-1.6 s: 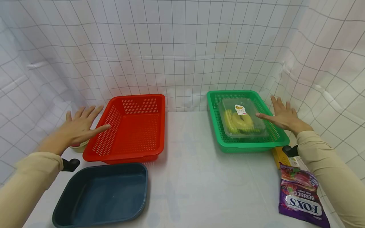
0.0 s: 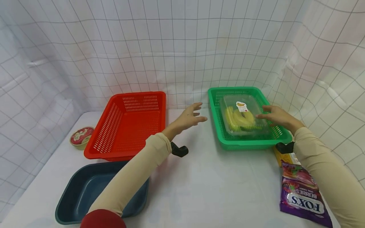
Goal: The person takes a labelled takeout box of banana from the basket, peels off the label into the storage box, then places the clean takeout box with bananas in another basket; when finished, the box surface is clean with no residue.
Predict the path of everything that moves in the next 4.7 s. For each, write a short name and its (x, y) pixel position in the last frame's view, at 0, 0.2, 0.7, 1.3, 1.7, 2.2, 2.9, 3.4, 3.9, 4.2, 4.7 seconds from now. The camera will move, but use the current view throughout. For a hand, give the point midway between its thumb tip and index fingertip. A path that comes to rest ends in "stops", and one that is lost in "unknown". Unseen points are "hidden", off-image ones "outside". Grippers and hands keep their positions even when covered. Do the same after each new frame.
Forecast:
clear plastic takeout box of bananas: (244, 115) (244, 115) (244, 115) (244, 115) (243, 115) (242, 114) (243, 108) (242, 103) (241, 97) (238, 98) (231, 99)
white label with banana picture: (242, 106) (242, 106) (242, 106) (242, 107) (241, 107) (240, 106) (242, 98) (240, 92) (239, 86) (237, 87) (229, 86)
left hand: (199, 111) (204, 116) (210, 124) (212, 126) stops

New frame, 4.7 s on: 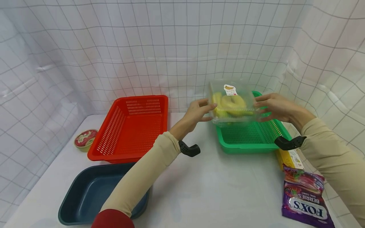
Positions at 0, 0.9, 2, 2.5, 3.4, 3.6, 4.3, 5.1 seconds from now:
clear plastic takeout box of bananas: (232, 102) (200, 112) (194, 157) (193, 170) (195, 175) stops
white label with banana picture: (230, 90) (200, 99) (194, 144) (193, 157) (194, 163) stops
left hand: (209, 102) (173, 113) (165, 161) (165, 175) (166, 184) stops
right hand: (247, 102) (217, 114) (213, 160) (212, 174) (213, 182) (213, 179) (197, 173) (194, 173)

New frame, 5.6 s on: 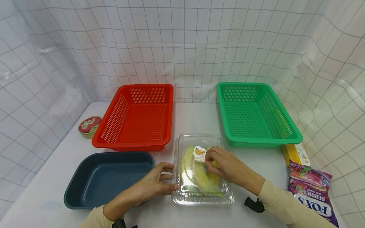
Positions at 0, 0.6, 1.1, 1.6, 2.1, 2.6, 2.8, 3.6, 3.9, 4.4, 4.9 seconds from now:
white label with banana picture: (200, 155) (203, 151) (202, 151) (202, 151) (202, 151) (201, 151) (201, 151) (201, 151) (186, 154) (159, 167) (153, 182)
dark blue plastic storage tub: (111, 180) (111, 180) (111, 180) (111, 180) (111, 180) (116, 179) (121, 179) (130, 180) stops
left hand: (171, 176) (171, 176) (150, 158) (78, 130) (83, 157) (88, 159) (91, 159) (98, 159) stops
right hand: (201, 163) (204, 154) (203, 155) (203, 154) (203, 155) (202, 155) (203, 155) (200, 156) (185, 157) (158, 166) (151, 178)

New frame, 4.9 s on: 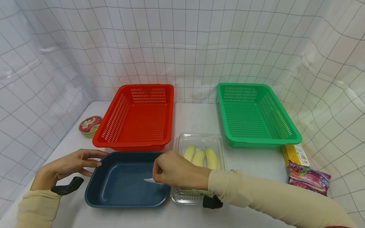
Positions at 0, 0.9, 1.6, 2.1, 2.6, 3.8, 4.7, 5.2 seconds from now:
clear plastic takeout box of bananas: (200, 168) (200, 168) (200, 168) (200, 168) (200, 168) (200, 168) (198, 163) (196, 154)
white label with banana picture: (153, 181) (159, 183) (148, 182) (137, 181) stops
dark blue plastic storage tub: (129, 179) (129, 179) (117, 180) (105, 181) stops
left hand: (99, 159) (99, 158) (87, 159) (75, 161) (82, 142) (169, 168) (166, 164) (163, 155)
right hand: (151, 177) (153, 171) (172, 170) (184, 170) (195, 150) (213, 146) (212, 142) (212, 133)

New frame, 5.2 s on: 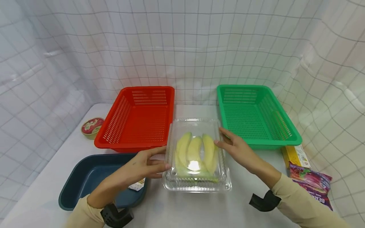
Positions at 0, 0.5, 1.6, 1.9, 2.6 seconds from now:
clear plastic takeout box of bananas: (196, 155) (184, 139) (145, 113) (141, 112) (141, 119)
left hand: (163, 156) (151, 143) (112, 114) (111, 111) (114, 119)
right hand: (211, 134) (200, 117) (158, 94) (151, 95) (150, 105)

